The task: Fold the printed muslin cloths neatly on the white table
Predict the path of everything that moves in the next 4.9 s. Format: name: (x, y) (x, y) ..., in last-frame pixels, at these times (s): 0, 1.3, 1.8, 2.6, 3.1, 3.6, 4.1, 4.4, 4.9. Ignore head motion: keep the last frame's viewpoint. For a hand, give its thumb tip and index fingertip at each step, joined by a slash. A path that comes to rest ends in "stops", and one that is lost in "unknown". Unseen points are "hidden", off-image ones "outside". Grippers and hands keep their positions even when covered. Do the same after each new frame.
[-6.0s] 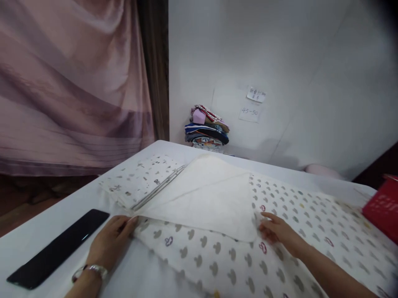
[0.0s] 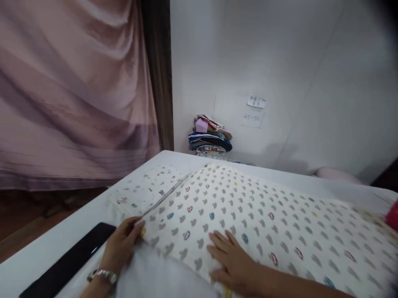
mushroom-print white muslin cloth: (258, 223) (291, 279) (270, 256) (271, 230) (268, 226) (275, 228) stops
left hand: (145, 223)/(142, 220) (111, 245)/(109, 241) (182, 214)/(181, 212) (259, 184)/(258, 184) (253, 181)/(254, 181) (276, 194)/(272, 188) (277, 194)/(271, 188) (278, 194)/(271, 187) (285, 198)/(274, 188)
right hand: (216, 273)/(208, 244) outside unknown

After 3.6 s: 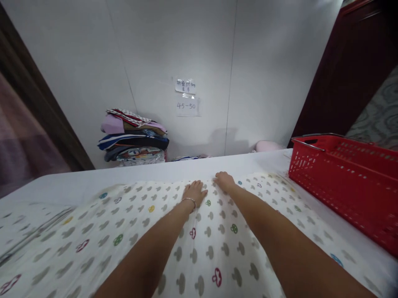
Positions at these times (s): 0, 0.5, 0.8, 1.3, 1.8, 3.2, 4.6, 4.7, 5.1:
mushroom-print white muslin cloth: (208, 230) (209, 229) (209, 229) (210, 229) (202, 237) (200, 228) (175, 237) (174, 237) (171, 236)
left hand: (206, 190)/(204, 184) (207, 190)/(203, 184) (207, 190)/(203, 183) (214, 192)/(207, 183) (201, 194)/(197, 185) (190, 184)/(194, 184) (113, 194)/(117, 192) (113, 193)/(118, 191) (113, 191)/(117, 188)
right hand: (216, 179)/(216, 178) (235, 176)/(233, 176) (238, 177)/(235, 172) (237, 183)/(236, 180) (225, 189)/(226, 181) (205, 179)/(205, 181) (193, 192)/(196, 184) stops

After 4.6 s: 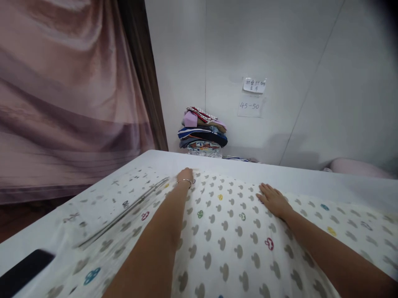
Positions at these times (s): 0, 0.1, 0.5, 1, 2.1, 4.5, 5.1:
left hand: (190, 172)/(191, 172) (189, 172)/(191, 171) (190, 170)/(191, 169) (193, 171)/(193, 168) (175, 173)/(176, 172) (181, 164)/(179, 162) (182, 163)/(180, 164)

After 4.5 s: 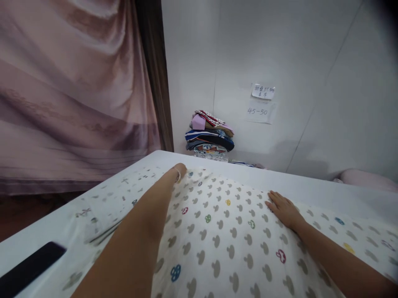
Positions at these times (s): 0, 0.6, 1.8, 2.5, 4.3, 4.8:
mushroom-print white muslin cloth: (243, 240) (242, 241) (243, 238) (259, 272) outside (248, 277)
left hand: (190, 165)/(187, 164) (190, 165)/(189, 166) (213, 192)/(207, 181) (186, 248)/(181, 222) unknown
right hand: (268, 204)/(268, 195) (268, 204)/(268, 195) (269, 205)/(269, 195) outside/(246, 270) outside outside

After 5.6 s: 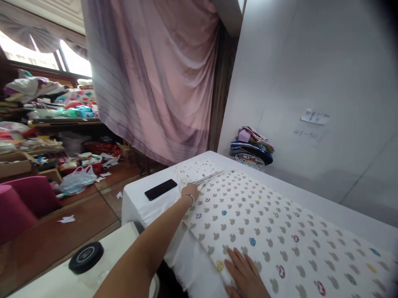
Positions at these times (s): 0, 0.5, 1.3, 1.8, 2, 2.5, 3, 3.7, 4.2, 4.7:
mushroom-print white muslin cloth: (267, 228) (269, 228) (256, 224) (251, 221) (252, 223) (250, 222) (250, 222) (258, 225) (260, 229) (267, 237)
left hand: (200, 192)/(196, 191) (198, 194)/(198, 195) (203, 202)/(202, 205) (203, 203)/(202, 207) (203, 203)/(202, 207) (202, 202)/(204, 201) (202, 201)/(203, 200) (203, 199)/(203, 201) (197, 197)/(200, 198) (207, 206)/(208, 206)
right hand: (228, 287)/(223, 263) (232, 277)/(226, 257) (242, 176)/(241, 178) (241, 175)/(241, 178) (241, 177)/(241, 179) (240, 176)/(240, 178) (242, 173)/(241, 174) (249, 175)/(251, 175) (252, 179)/(257, 174) (254, 188)/(254, 181)

